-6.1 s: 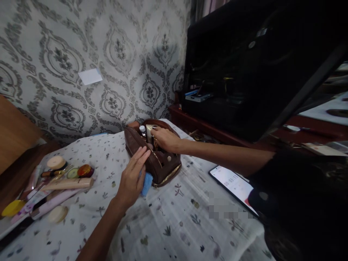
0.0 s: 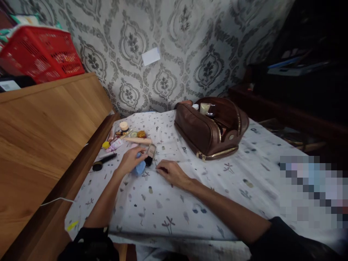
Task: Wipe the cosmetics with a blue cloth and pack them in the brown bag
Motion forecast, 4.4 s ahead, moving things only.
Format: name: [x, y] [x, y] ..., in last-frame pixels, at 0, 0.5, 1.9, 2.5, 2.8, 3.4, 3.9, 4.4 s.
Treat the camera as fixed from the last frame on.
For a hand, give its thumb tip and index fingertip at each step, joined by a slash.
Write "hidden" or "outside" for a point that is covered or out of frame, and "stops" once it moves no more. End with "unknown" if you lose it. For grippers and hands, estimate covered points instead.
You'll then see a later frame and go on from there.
blue cloth: [140, 168] [135, 167] [146, 173] [150, 160] [152, 161] [179, 163] [161, 158] [156, 164]
foundation bottle with black cap: [150, 154] [147, 154] [154, 156] [158, 159] [169, 163] [182, 166] [171, 164] [169, 161]
left hand: [146, 154]/[146, 151] [140, 152]/[139, 151] [149, 150]/[152, 152] [151, 149]/[152, 147] [153, 148]/[155, 147] [177, 165]/[178, 162] [162, 155]/[160, 156] [156, 153]/[160, 149]
right hand: [159, 169]/[156, 172] [159, 169]/[156, 172] [165, 170]/[165, 155] [160, 167]/[161, 161] [177, 171]/[174, 163] [177, 171]/[175, 165] [177, 170]/[175, 163] [178, 168]/[175, 161]

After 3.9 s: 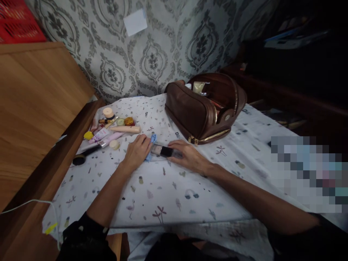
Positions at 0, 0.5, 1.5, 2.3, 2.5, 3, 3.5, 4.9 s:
blue cloth: [151, 145] [145, 152] [162, 144] [152, 152] [153, 153] [153, 152] [159, 155] [159, 160]
foundation bottle with black cap: [162, 151] [159, 148] [166, 146] [164, 149] [164, 150] [165, 148] [170, 149] [173, 147]
left hand: [151, 142]/[150, 143] [145, 141]/[149, 136] [159, 143]/[163, 137] [159, 156]/[157, 143] [161, 157]/[157, 144] [161, 154]/[157, 142] [162, 148]/[164, 143] [161, 154]/[156, 151]
right hand: [168, 157]/[166, 149] [169, 155]/[165, 147] [170, 150]/[171, 142] [170, 149]/[172, 143] [171, 151]/[172, 144] [170, 151]/[171, 140] [167, 155]/[171, 149] [172, 147]/[174, 144]

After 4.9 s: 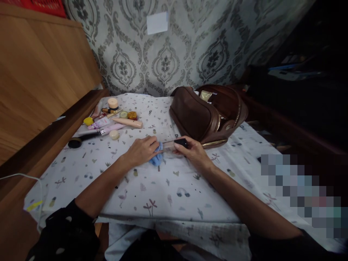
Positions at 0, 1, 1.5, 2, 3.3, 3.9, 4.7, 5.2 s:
blue cloth: [158, 156] [168, 147] [156, 154] [149, 157] [153, 145] [154, 160] [160, 157] [173, 151]
foundation bottle with black cap: [174, 145] [176, 145] [171, 145] [168, 146] [168, 148] [169, 148] [170, 153] [169, 158]
left hand: [161, 150]/[156, 146] [168, 150]/[178, 142] [159, 149]/[162, 150] [153, 155]/[150, 156] [159, 143]/[159, 142] [153, 158]/[158, 159] [165, 152]/[166, 152] [178, 143]/[178, 150]
right hand: [174, 144]/[175, 143] [169, 154]/[175, 144] [171, 151]/[175, 143] [172, 147]/[175, 136] [174, 151]/[172, 138] [173, 151]/[175, 135] [171, 157]/[169, 139] [168, 164]/[168, 149]

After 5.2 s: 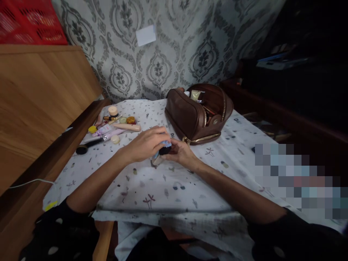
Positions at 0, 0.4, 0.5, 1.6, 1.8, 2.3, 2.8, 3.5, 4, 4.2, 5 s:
blue cloth: [162, 148] [152, 157] [150, 160] [152, 166] [148, 168] [146, 158] [150, 143] [154, 138] stops
foundation bottle with black cap: [161, 154] [164, 151] [162, 151] [165, 148] [163, 144] [163, 142] [172, 133] [219, 111] [224, 94] [222, 99] [219, 106]
brown leather cosmetics bag: [198, 114] [198, 114] [198, 114] [198, 114] [198, 114] [198, 114] [198, 114] [198, 114] [194, 108] stops
left hand: [167, 141]/[169, 147] [159, 143]/[160, 146] [156, 147]/[158, 148] [159, 162]/[158, 157] [156, 158]/[158, 155] [151, 146]/[153, 142] [158, 131]/[159, 131] [177, 126]/[177, 121] [200, 127]/[215, 125] [196, 131]/[212, 125] [196, 129]/[213, 123]
right hand: [160, 160]/[161, 147] [162, 158]/[164, 147] [162, 158]/[164, 145] [167, 143]/[171, 141] [173, 136]/[174, 140] [172, 139]/[166, 133] [172, 138]/[179, 130] [217, 114]/[228, 108] [221, 97]/[222, 88] [217, 104]/[213, 96] [210, 111]/[220, 105]

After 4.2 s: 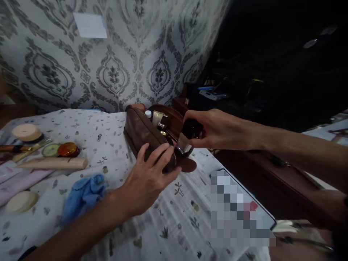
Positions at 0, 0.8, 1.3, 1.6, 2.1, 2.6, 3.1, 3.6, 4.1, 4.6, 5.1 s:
foundation bottle with black cap: [188, 136] [182, 137] [182, 144] [181, 141] [184, 140] [183, 141] [185, 138] hidden hidden hidden hidden
brown leather cosmetics bag: [157, 138] [156, 138] [157, 138] [158, 146] stops
left hand: [163, 173]/[179, 167] [162, 172]/[181, 165] [173, 159]/[183, 153] [177, 148]/[179, 141] [182, 145]/[182, 137] [182, 149]/[189, 142] [184, 149]/[185, 142] [178, 152]/[186, 133] [178, 153]/[182, 136] [177, 152]/[180, 133] [176, 153]/[181, 130]
right hand: [184, 142]/[178, 130] [174, 143]/[182, 135] [176, 151]/[186, 141] [180, 151]/[188, 140] [193, 148]/[194, 149] [195, 149]/[191, 147] [194, 148]/[191, 148] [185, 143]/[190, 126] [185, 144]/[185, 134] [185, 144]/[184, 132] [184, 146]/[184, 131]

